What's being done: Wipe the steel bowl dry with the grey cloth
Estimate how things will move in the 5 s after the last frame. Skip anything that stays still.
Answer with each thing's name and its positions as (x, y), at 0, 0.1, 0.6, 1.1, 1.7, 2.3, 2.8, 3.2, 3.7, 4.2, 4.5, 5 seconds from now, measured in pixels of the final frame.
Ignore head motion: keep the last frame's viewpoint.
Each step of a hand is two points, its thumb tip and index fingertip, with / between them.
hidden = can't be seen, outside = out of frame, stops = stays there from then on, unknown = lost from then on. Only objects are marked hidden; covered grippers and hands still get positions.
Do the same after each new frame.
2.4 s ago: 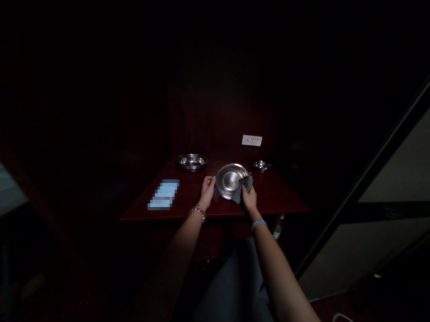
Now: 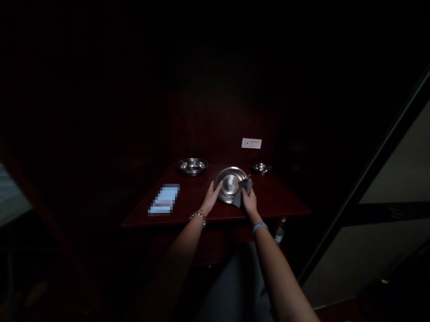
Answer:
round steel bowl: (232, 184) (231, 184) (232, 184) (233, 184) (240, 180) (235, 181) (234, 181) stops
left hand: (223, 183)/(222, 181) (226, 186)/(222, 180) (226, 188)/(223, 181) (225, 192)/(226, 185) (231, 190)/(224, 177) (226, 187)/(224, 179) (232, 194)/(224, 180) (226, 188)/(224, 180) (231, 192)/(225, 181) (224, 189)/(225, 183) (221, 187)/(223, 183) (227, 190)/(219, 179)
right hand: (243, 189)/(243, 186) (243, 188)/(243, 186) (237, 191)/(243, 185) (241, 190)/(244, 185) (249, 187)/(252, 184) (245, 187)/(247, 183) stops

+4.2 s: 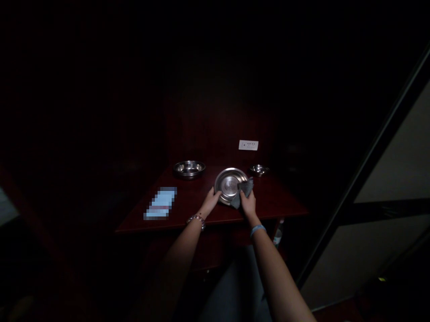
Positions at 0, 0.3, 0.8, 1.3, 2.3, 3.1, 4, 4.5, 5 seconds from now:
left hand: (221, 191)/(223, 185) (219, 189)/(221, 185) (225, 193)/(217, 181) (222, 194)/(219, 183) (222, 193)/(219, 183) (221, 193)/(219, 183) (222, 190)/(220, 182) (229, 196)/(223, 183) (223, 194)/(223, 185)

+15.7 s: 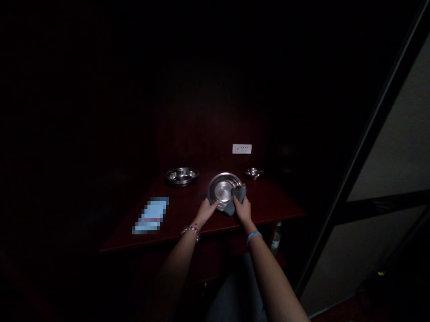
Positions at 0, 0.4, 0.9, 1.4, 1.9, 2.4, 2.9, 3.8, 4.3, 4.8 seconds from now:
left hand: (219, 202)/(218, 195) (219, 202)/(217, 194) (219, 202)/(219, 196) (218, 202)/(219, 195) (218, 202)/(218, 195) (221, 200)/(212, 188) (218, 198)/(212, 187) (220, 199)/(220, 196) (213, 191)/(215, 189) (215, 196)/(216, 199)

